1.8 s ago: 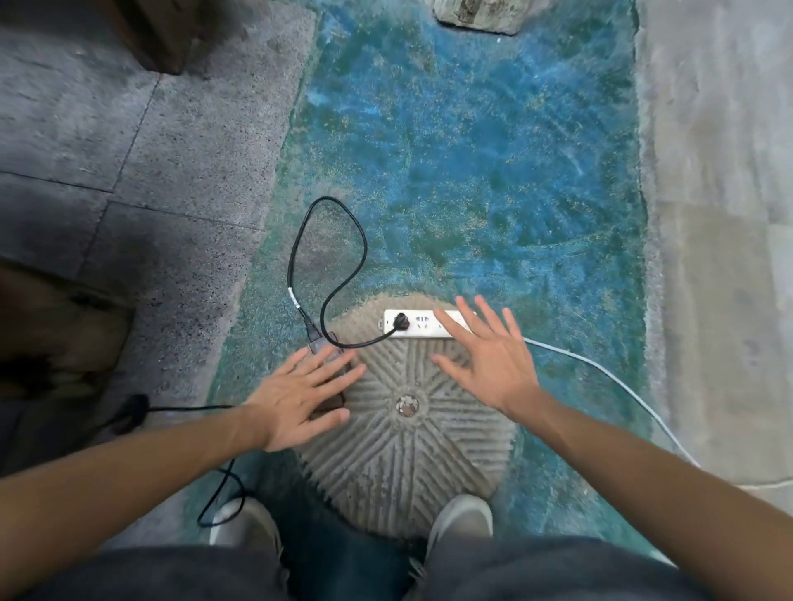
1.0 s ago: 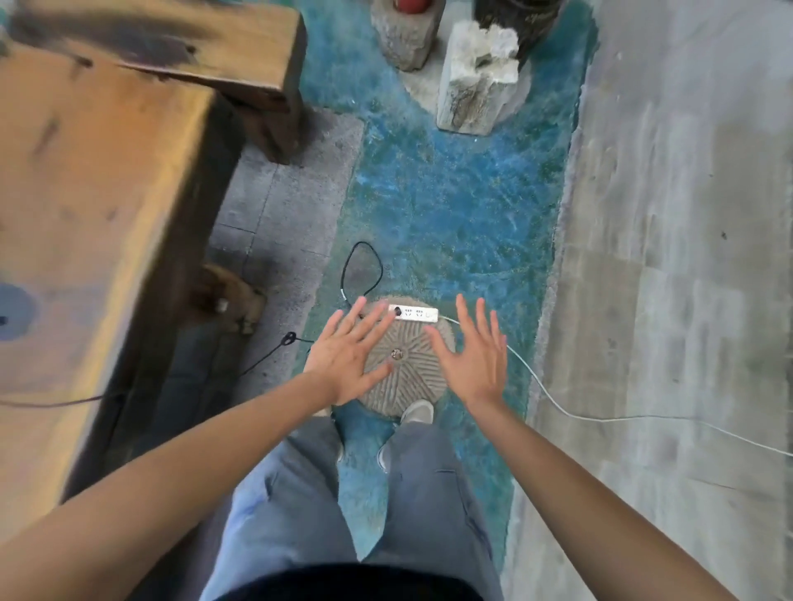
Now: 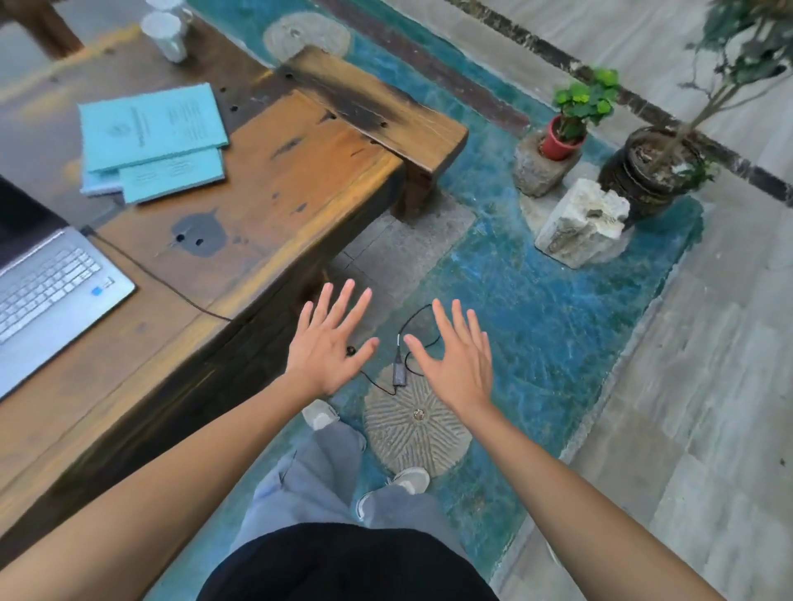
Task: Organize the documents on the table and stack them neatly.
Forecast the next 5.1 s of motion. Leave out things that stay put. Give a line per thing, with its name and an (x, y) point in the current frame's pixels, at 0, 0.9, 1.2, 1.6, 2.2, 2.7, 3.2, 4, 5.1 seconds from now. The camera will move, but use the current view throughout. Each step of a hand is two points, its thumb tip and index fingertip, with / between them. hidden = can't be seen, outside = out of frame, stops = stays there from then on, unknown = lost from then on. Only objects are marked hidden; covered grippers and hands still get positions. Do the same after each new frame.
teal booklet: (151, 126) (151, 126) (151, 126) (151, 126) (151, 126) (148, 118) (155, 109) (168, 140) (165, 134)
teal booklet: (171, 174) (171, 174) (171, 174) (171, 174) (171, 174) (195, 167) (164, 67) (205, 99) hidden
left hand: (374, 337)/(366, 290) (197, 215)/(173, 187) (170, 184)/(140, 158) (165, 132)/(133, 125) (126, 131)/(132, 150) (142, 137)/(145, 142) (128, 120)/(112, 119) (119, 142)/(114, 136) (108, 124)/(115, 115)
right hand: (410, 337)/(439, 300) (259, 185)/(277, 157) (234, 155)/(249, 132) (230, 118)/(234, 96) (215, 107)/(228, 112) (197, 101)/(196, 102) (198, 100)/(200, 103) (205, 123)/(202, 122) (213, 137)/(215, 136)

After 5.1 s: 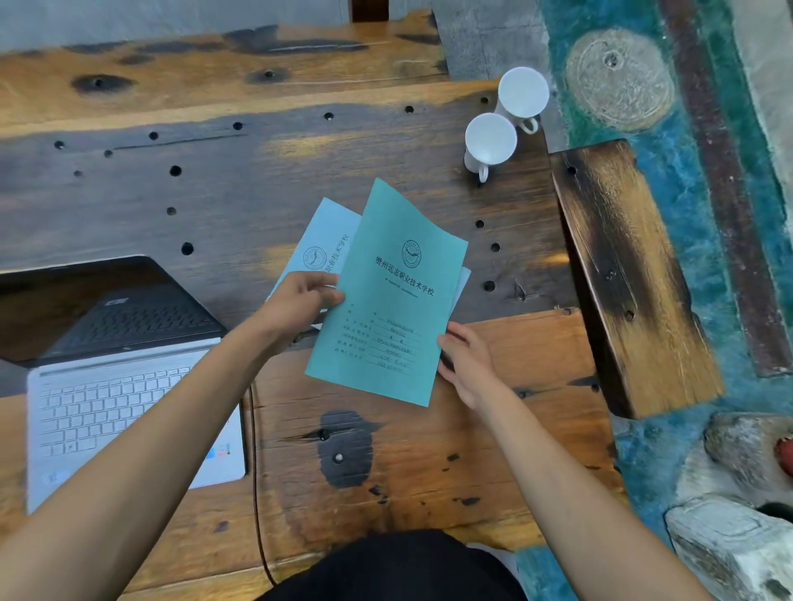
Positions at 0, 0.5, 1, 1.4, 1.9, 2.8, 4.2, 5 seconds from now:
teal booklet: (390, 297) (379, 299) (389, 316) (375, 290) (367, 290) (375, 291) (360, 437) (360, 436)
teal booklet: hidden hidden hidden hidden hidden (347, 218) (360, 393) (360, 389)
light blue booklet: (322, 248) (322, 248) (322, 248) (322, 248) (333, 228) (354, 188) (368, 399) (356, 394)
left hand: (336, 296)/(351, 291) (329, 313)/(354, 303) (322, 349)/(330, 334) (355, 355)/(347, 347) (327, 332)/(320, 330) (339, 340)/(322, 303) (293, 471)/(295, 436) (274, 455)/(274, 423)
right hand: (438, 337)/(442, 325) (424, 351)/(408, 343) (457, 324)/(444, 313) (434, 252)/(404, 256) (412, 243)/(401, 243) (409, 269)/(402, 233) (427, 440)/(432, 400) (435, 430)/(426, 411)

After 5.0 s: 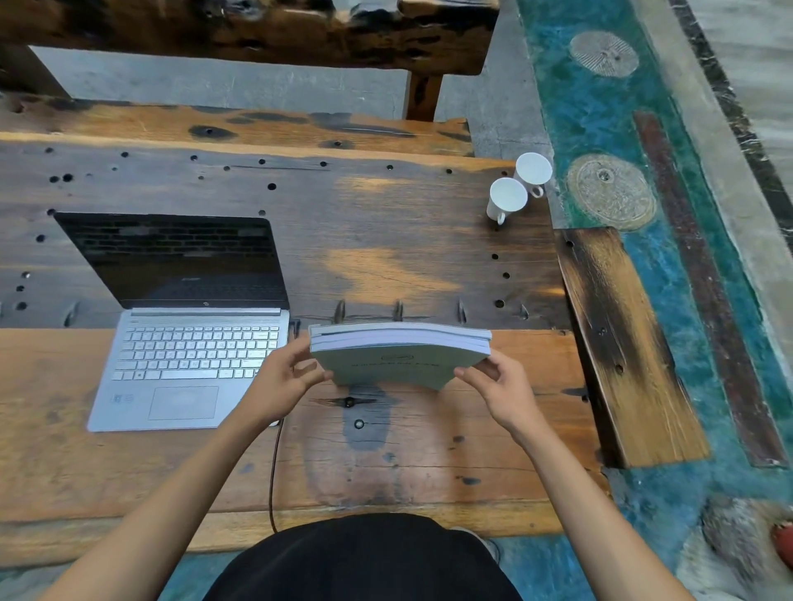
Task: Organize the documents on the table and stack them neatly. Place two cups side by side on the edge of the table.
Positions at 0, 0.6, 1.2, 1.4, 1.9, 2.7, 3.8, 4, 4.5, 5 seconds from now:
teal booklet: (400, 363) (400, 376) (400, 384) (400, 362) (384, 369) stops
teal booklet: (400, 338) (399, 354) (400, 357) (406, 292) hidden hidden hidden hidden hidden hidden
light blue booklet: (403, 328) (400, 340) (401, 345) (407, 282) hidden hidden hidden hidden hidden hidden
left hand: (329, 374)/(336, 345) (326, 383)/(336, 352) (330, 391)/(331, 357) (326, 378)/(325, 358) (333, 368)/(329, 360) (332, 368)/(333, 362) (365, 460)/(372, 404) (399, 528)/(417, 471) outside outside
right hand: (457, 370)/(455, 344) (455, 384)/(456, 363) (459, 394)/(456, 367) (458, 382)/(456, 362) (436, 361)/(435, 355) (431, 364)/(432, 360) (446, 491)/(492, 450) (470, 578)/(526, 544) outside outside

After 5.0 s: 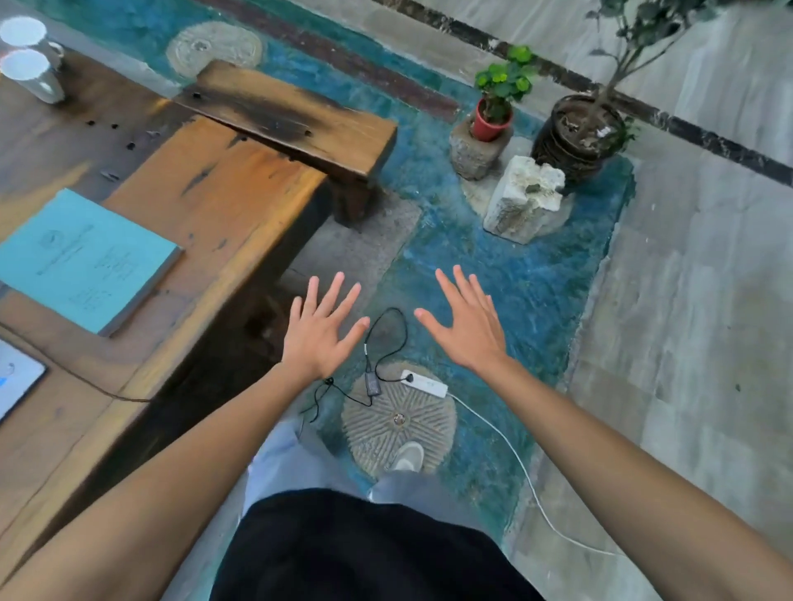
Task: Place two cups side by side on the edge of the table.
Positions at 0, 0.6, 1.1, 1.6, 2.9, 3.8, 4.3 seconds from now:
left hand: (365, 320)/(357, 286) (484, 292)/(471, 258) (482, 209)/(458, 193) (416, 148)/(381, 141) (169, 129)/(130, 134) (44, 75)/(39, 91) (41, 81)/(55, 87)
right hand: (418, 310)/(441, 270) (528, 294)/(550, 262) (513, 210)/(518, 183) (442, 136)/(432, 104) (179, 79)/(170, 75) (53, 26)/(59, 35) (53, 43)/(50, 50)

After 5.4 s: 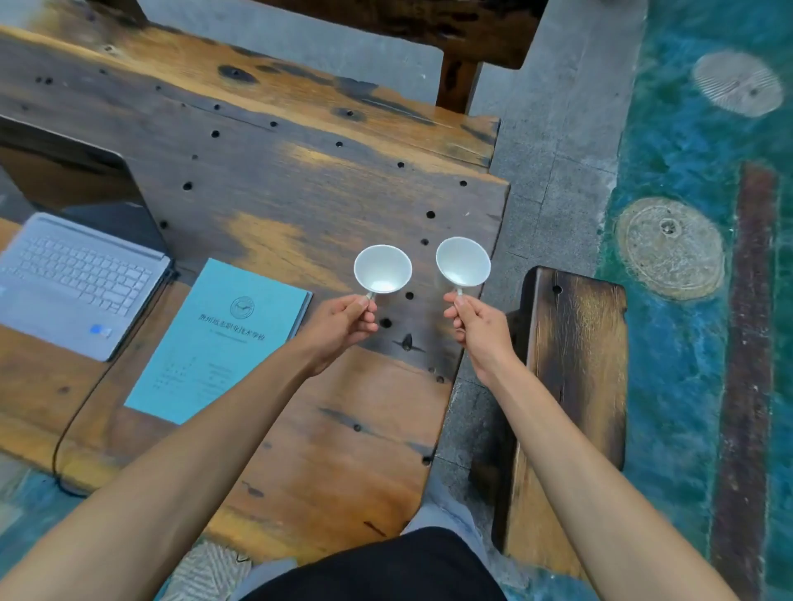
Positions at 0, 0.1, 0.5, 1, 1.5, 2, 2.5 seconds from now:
white cup: (383, 270) (370, 294) (326, 443) (314, 525) (312, 522) (310, 528) (309, 530)
white cup: (462, 263) (451, 291) (415, 433) (382, 535) (375, 543) (374, 554) (373, 552)
left hand: (366, 301)/(376, 313) (354, 327)/(362, 342) (306, 476)/(311, 500) (293, 557)/(300, 580) (288, 556)/(297, 577) (289, 569)/(302, 570) (287, 590)/(297, 557)
right hand: (459, 300)/(444, 299) (448, 330)/(433, 330) (410, 483)/(395, 477) (377, 580)/(358, 579) (363, 591)/(349, 586) outside/(350, 589) outside/(368, 590)

